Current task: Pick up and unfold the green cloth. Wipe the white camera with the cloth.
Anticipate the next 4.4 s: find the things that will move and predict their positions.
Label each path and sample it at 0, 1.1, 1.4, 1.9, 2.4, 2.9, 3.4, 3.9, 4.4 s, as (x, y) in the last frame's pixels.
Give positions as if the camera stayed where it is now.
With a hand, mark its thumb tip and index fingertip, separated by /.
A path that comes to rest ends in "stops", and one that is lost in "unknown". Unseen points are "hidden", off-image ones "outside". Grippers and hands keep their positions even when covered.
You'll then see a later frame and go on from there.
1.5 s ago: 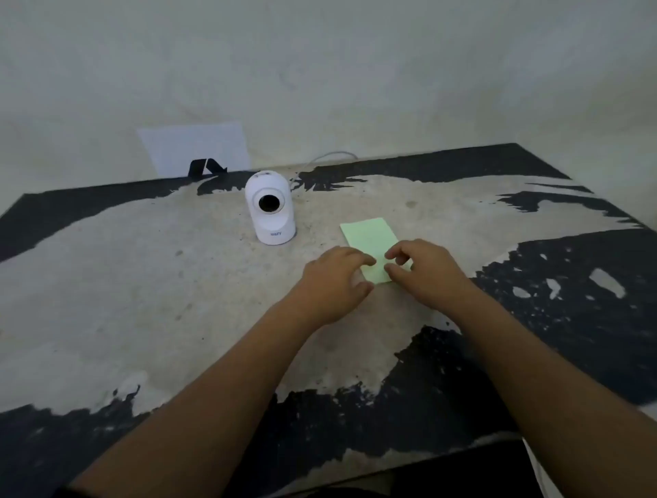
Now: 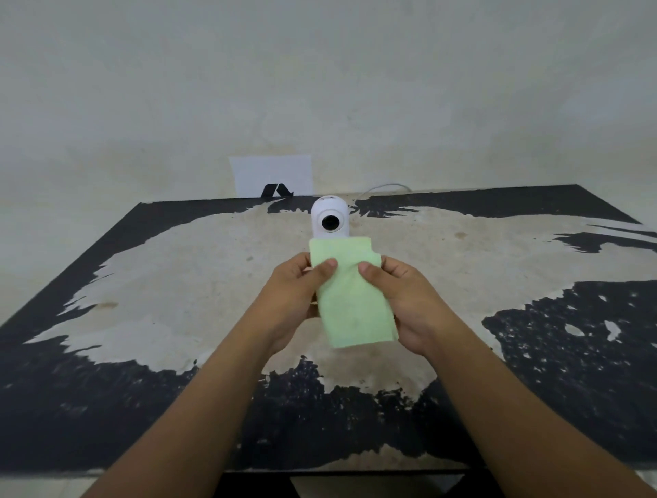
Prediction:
green cloth: (351, 292) (342, 258) (346, 265) (361, 230) (349, 220) (346, 225) (347, 231) (348, 237) (344, 259)
left hand: (330, 262)/(340, 266) (315, 235)/(327, 236) (327, 244)/(332, 240) (336, 259)/(313, 224) (336, 251)/(316, 226) (337, 251)/(316, 228) (337, 250)/(315, 227) (338, 251)/(316, 228) (316, 246)/(312, 228)
right hand: (359, 268)/(349, 268) (370, 235)/(354, 240) (348, 255)/(340, 255) (365, 229)/(357, 220) (327, 206)/(342, 204) (328, 210)/(337, 211) (332, 215)/(338, 217) (327, 218)/(334, 227) (353, 253)/(340, 255)

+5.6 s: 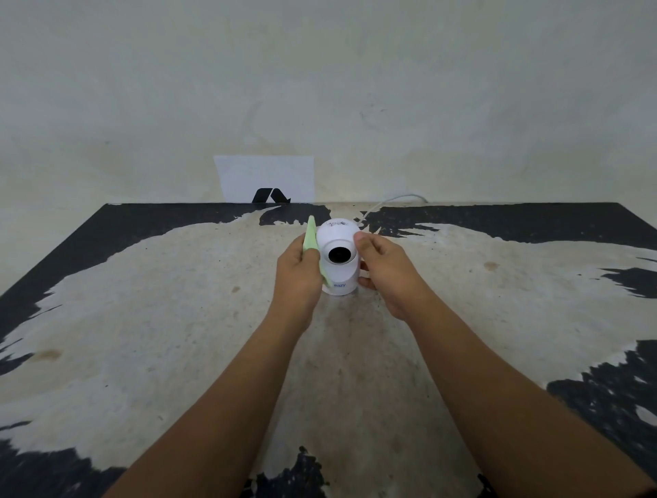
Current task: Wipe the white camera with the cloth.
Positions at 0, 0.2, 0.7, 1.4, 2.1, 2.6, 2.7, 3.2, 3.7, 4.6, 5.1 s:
green cloth: (313, 247) (315, 252) (315, 245) (323, 278) (351, 288) (344, 213) (320, 227) (342, 226) (345, 223) (362, 257) (347, 294)
left hand: (314, 255)/(331, 235) (319, 264)/(335, 250) (315, 251)/(331, 244) (315, 274)/(324, 281) (331, 260)/(338, 252) (349, 289)/(317, 246) (354, 286)/(321, 252) (340, 278)/(323, 252) (346, 280)/(319, 247) (347, 281)/(319, 247) (322, 259)/(318, 254)
right hand: (357, 234)/(351, 235) (357, 234)/(350, 236) (356, 234)/(350, 237) (357, 234)/(348, 237) (352, 278)/(354, 277) (341, 223)/(344, 213) (324, 238)/(325, 226) (314, 243)/(335, 216) (324, 214)/(339, 219) (353, 251)/(349, 245) (354, 278)/(343, 268)

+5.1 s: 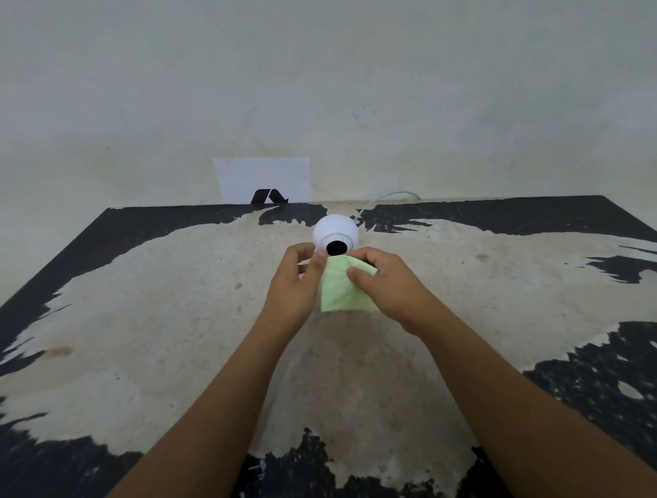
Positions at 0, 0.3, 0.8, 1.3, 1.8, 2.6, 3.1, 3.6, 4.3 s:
green cloth: (345, 285) (324, 266) (306, 257) (334, 287) (328, 272) (344, 279) (347, 287) (336, 282) (343, 291)
left hand: (320, 253)/(317, 249) (308, 250)/(313, 248) (307, 247)/(308, 246) (327, 272)/(321, 275) (318, 259)/(316, 250) (338, 265)/(317, 240) (346, 270)/(319, 244) (325, 268)/(315, 266) (310, 230)/(313, 230)
right hand: (352, 270)/(340, 261) (356, 242)/(348, 240) (350, 240)/(349, 214) (353, 237)/(349, 214) (357, 237)/(350, 216) (359, 236)/(350, 216) (358, 235)/(349, 218) (360, 238)/(349, 218) (349, 289)/(356, 292)

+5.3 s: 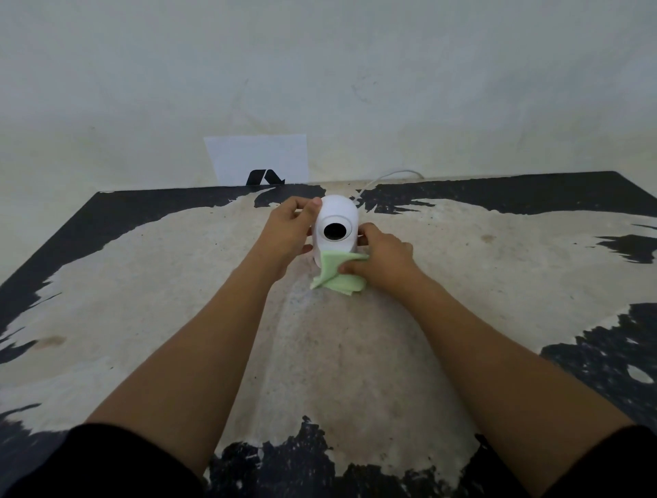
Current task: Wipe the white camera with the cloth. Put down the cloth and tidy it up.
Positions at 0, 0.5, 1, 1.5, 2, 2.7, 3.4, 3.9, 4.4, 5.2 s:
green cloth: (340, 273) (312, 270) (345, 269) (330, 273) (342, 257) (337, 222) (334, 227) (325, 248) (348, 237) (343, 266)
left hand: (317, 199)/(320, 213) (317, 198)/(319, 212) (316, 199)/(318, 214) (318, 200)/(320, 213) (339, 263)/(324, 230) (338, 220)/(315, 208) (338, 220)/(318, 210) (327, 240)/(318, 207) (355, 224)/(320, 206) (339, 255)/(341, 258)
right hand: (339, 263)/(354, 236) (316, 263)/(356, 239) (346, 258)/(351, 246) (335, 265)/(354, 256) (346, 248)/(344, 255) (344, 200)/(338, 198) (349, 202)/(343, 199) (349, 202)/(343, 198) (348, 202)/(342, 199) (374, 212)/(364, 208)

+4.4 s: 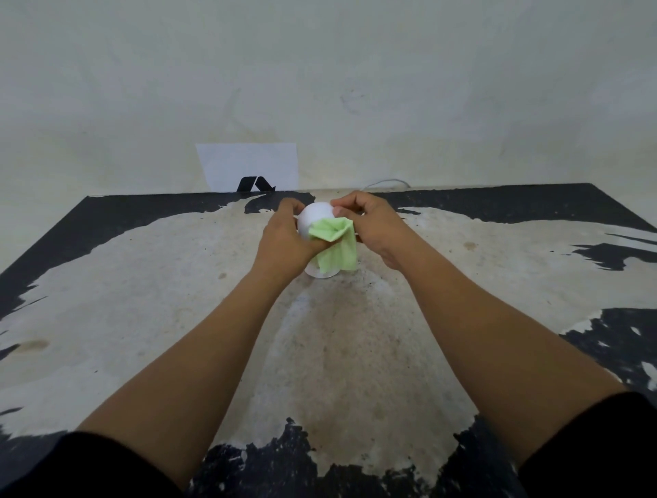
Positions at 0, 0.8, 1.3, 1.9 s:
green cloth: (335, 242) (329, 271) (367, 300) (406, 299)
left hand: (341, 230)/(308, 213) (325, 260)/(327, 263) (349, 276)/(368, 288) (383, 291)/(400, 301)
right hand: (335, 209)/(328, 206) (359, 218)/(349, 215) (373, 295)/(369, 293) (421, 297)/(412, 298)

